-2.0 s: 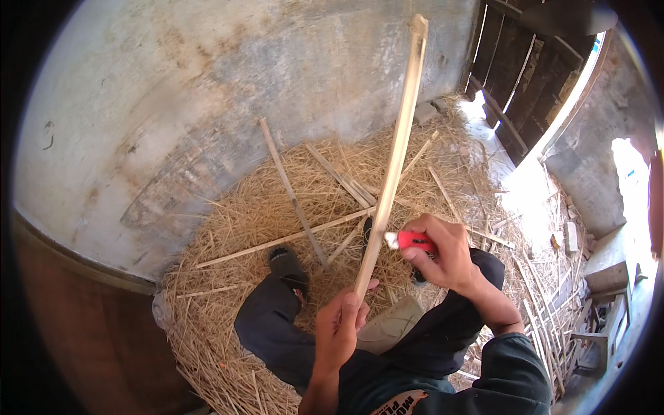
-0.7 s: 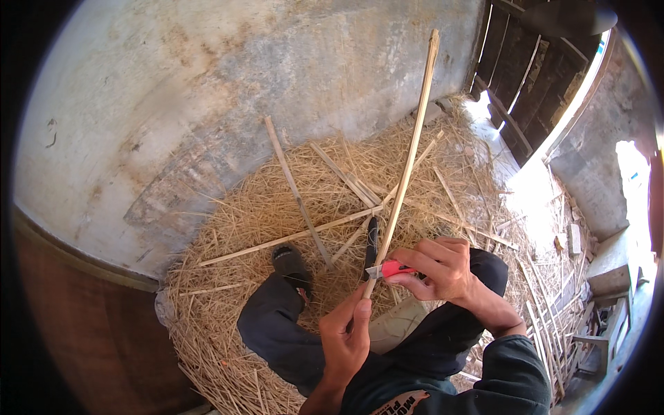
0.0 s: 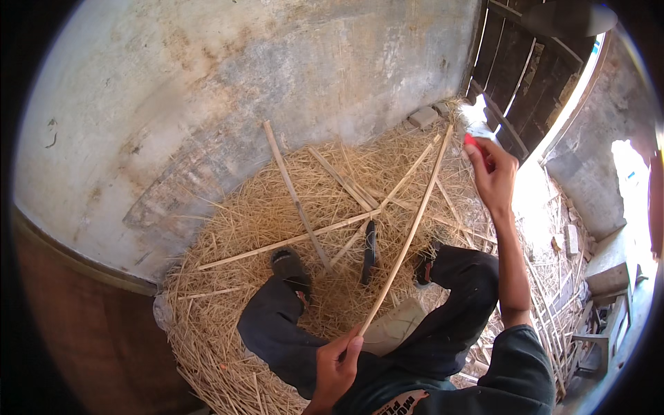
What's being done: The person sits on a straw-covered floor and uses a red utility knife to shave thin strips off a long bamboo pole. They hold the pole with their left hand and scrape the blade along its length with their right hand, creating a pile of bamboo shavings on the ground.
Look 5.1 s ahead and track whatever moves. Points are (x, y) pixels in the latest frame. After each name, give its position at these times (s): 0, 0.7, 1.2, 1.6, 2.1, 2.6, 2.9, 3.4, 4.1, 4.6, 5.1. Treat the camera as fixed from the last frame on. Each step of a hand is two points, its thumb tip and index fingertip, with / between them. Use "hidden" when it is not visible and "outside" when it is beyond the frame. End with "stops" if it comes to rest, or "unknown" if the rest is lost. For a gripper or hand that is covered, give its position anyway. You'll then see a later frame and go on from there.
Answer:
long bamboo strip: (408, 244) (402, 180) (401, 185) (411, 233) (407, 244) (393, 237) (384, 203) (394, 189) (401, 192) (407, 229) (406, 235)
red utility knife: (476, 148) (393, 275) (394, 272) (459, 164) (461, 153) (481, 162) (407, 255) (385, 282) (390, 280) (441, 211) (434, 213)
left hand: (358, 336)/(360, 323) (367, 300)/(368, 283) (368, 302)/(365, 285) (368, 330)/(364, 316) (360, 337)/(361, 323) (350, 328)/(362, 319) (354, 306)/(365, 295) (366, 303)/(363, 287) (366, 308)/(361, 292) (362, 329)/(359, 316) (357, 332)/(353, 318)
right hand: (467, 147)/(467, 144) (386, 288)/(392, 263) (388, 281)/(394, 259) (447, 166)/(451, 158) (452, 152)/(455, 148) (488, 148)/(466, 160) (401, 264)/(402, 248) (381, 295)/(385, 272) (389, 283)/(395, 263) (429, 219)/(436, 202) (431, 209)/(434, 198)

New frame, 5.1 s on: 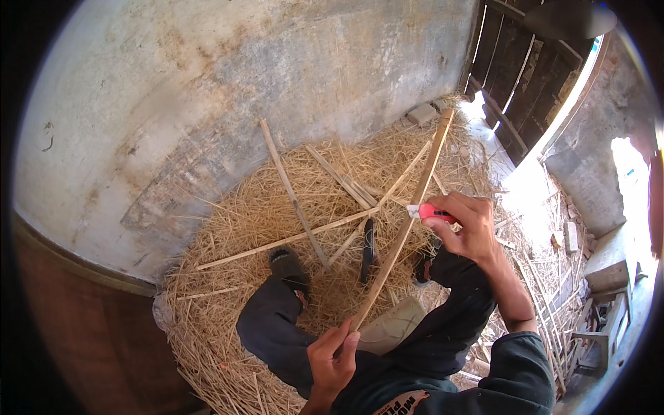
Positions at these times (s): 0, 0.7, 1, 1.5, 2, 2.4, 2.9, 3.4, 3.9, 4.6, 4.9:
long bamboo strip: (404, 234) (398, 246) (410, 247) (398, 257) (386, 264) (384, 265) (372, 264) (369, 254) (375, 249) (375, 268) (369, 272)
red utility knife: (433, 213) (471, 158) (474, 173) (456, 188) (481, 176) (464, 189) (464, 168) (401, 248) (388, 265) (424, 203) (416, 208)
left hand: (356, 333)/(352, 319) (351, 334)/(348, 322) (354, 336)/(346, 320) (367, 314)/(364, 292) (359, 318)/(355, 298) (361, 318)/(356, 300) (349, 314)/(354, 300) (344, 307)/(359, 294) (350, 309)/(363, 294) (349, 324)/(361, 313) (344, 320)/(360, 314)
right hand: (429, 208)/(432, 197) (459, 160)/(454, 144) (453, 174)/(439, 168) (439, 193)/(420, 181) (442, 186)/(445, 169) (431, 190)/(440, 185) (444, 181)/(449, 171) (397, 261)/(401, 235) (385, 277)/(390, 252) (417, 212)/(422, 196) (420, 203)/(406, 218)

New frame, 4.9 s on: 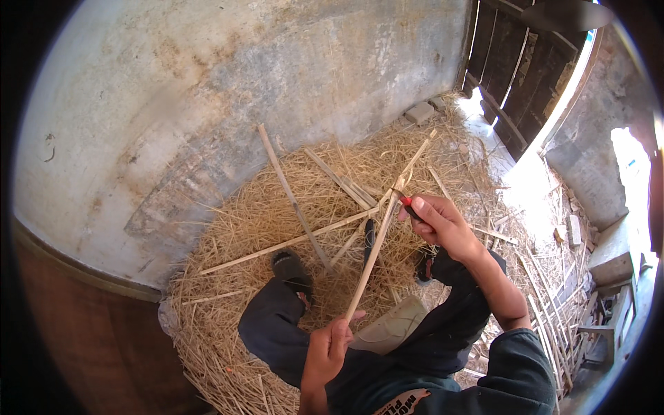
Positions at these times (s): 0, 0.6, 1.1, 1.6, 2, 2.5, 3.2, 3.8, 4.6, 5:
long bamboo strip: (367, 272) (370, 257) (370, 255) (372, 274) (367, 272) (373, 275) (375, 273) (368, 265) (374, 243) (367, 211)
red utility knife: (411, 206) (380, 275) (388, 259) (420, 204) (433, 197) (432, 187) (437, 185) (427, 215) (433, 184) (391, 261)
left hand: (343, 320)/(360, 314) (345, 309)/(363, 304) (347, 310)/(363, 304) (344, 326)/(363, 322) (345, 322)/(358, 312) (350, 324)/(361, 312) (349, 318)/(364, 313) (340, 310)/(363, 315) (352, 305)/(368, 303) (346, 290)/(361, 295)
right hand: (415, 202)/(402, 217) (378, 285)/(380, 263) (388, 260)/(392, 244) (424, 202)/(409, 213) (403, 208)/(414, 188) (408, 199)/(413, 192) (409, 198)/(412, 196) (397, 225)/(404, 194) (426, 194)/(410, 186) (385, 273)/(386, 249)

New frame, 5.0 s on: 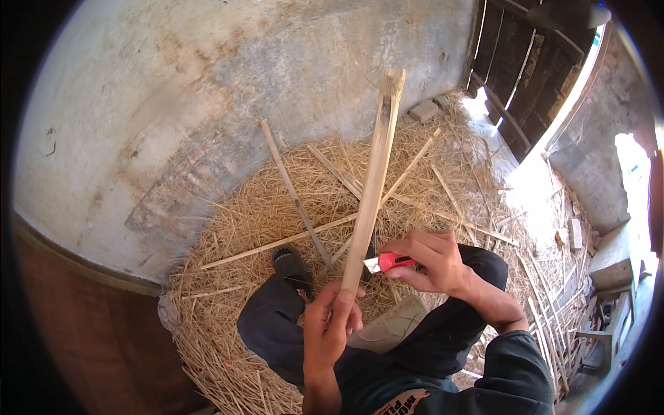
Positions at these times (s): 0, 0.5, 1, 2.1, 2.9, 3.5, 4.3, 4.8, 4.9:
long bamboo strip: (368, 210) (374, 205) (372, 212) (365, 222) (369, 225) (363, 243) (382, 253) (387, 258) (386, 258)
red utility knife: (392, 261) (386, 267) (382, 273) (381, 279) (381, 275) (406, 244) (416, 218) (430, 194) (431, 202)
left hand: (345, 290)/(360, 294) (355, 287)/(366, 293) (356, 293)/(365, 307) (350, 304)/(356, 317) (356, 303)/(355, 317) (349, 312)/(348, 326) (362, 316)/(355, 327) (360, 321)/(358, 330) (361, 321)/(362, 323)
right hand: (386, 273)/(387, 249) (382, 278)/(384, 254) (381, 282)/(384, 259) (377, 290)/(378, 268) (380, 283)/(383, 261) (401, 252)/(403, 236) (405, 238)/(410, 221) (432, 194)/(422, 197) (437, 191)/(417, 207)

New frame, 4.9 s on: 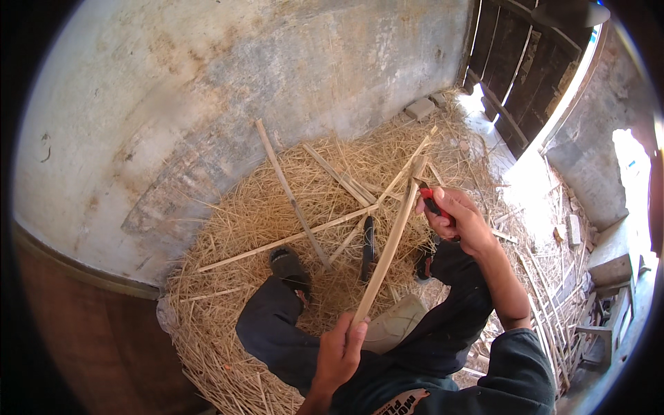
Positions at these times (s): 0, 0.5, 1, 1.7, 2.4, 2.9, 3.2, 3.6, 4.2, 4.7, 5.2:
long bamboo strip: (386, 259) (379, 244) (379, 242) (384, 263) (381, 243) (382, 251) (370, 270) (379, 249) (382, 267) (387, 270) (371, 264)
red utility knife: (432, 202) (396, 270) (393, 276) (434, 204) (390, 283) (407, 252) (456, 198) (391, 283) (431, 215) (442, 208) (441, 221)
left hand: (361, 323)/(362, 325) (363, 311)/(362, 309) (367, 306)/(358, 311) (365, 319)/(357, 331) (369, 306)/(358, 316) (368, 311)/(358, 321) (359, 325)/(349, 334) (368, 308)/(356, 318) (368, 321)/(356, 332) (367, 329)/(358, 339) (355, 318)/(354, 333)
right hand: (437, 191)/(417, 208) (388, 284)/(391, 260) (388, 287)/(392, 263) (423, 219)/(426, 201) (384, 294)/(389, 270) (403, 254)/(408, 236) (447, 209)/(447, 202) (384, 294)/(388, 271) (417, 227)/(424, 214) (430, 213)/(437, 197) (433, 230)/(433, 221)

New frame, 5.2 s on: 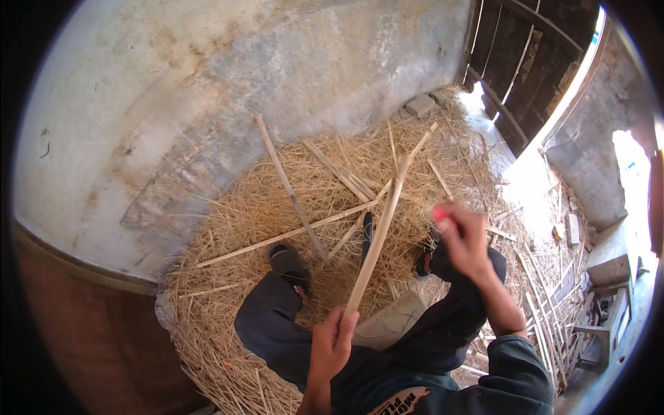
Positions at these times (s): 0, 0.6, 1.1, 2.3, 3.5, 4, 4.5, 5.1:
long bamboo strip: (370, 259) (383, 239) (380, 239) (379, 241) (383, 266) (379, 275) (377, 302) (427, 301)
red utility knife: (441, 216) (389, 280) (387, 276) (389, 274) (431, 205) (428, 217) (410, 278) (462, 269)
left hand: (354, 313)/(353, 328) (366, 302)/(360, 317) (365, 302)/(356, 314) (367, 302)/(354, 312) (366, 325)/(359, 337) (359, 334)/(352, 345) (357, 344)/(346, 344) (261, 298)/(240, 308)
right hand: (433, 224)/(433, 216) (383, 294)/(387, 269) (383, 286)/(387, 264) (383, 283)/(388, 261) (421, 211)/(431, 194) (423, 226)/(422, 219) (390, 279)/(377, 277) (452, 258)/(437, 266)

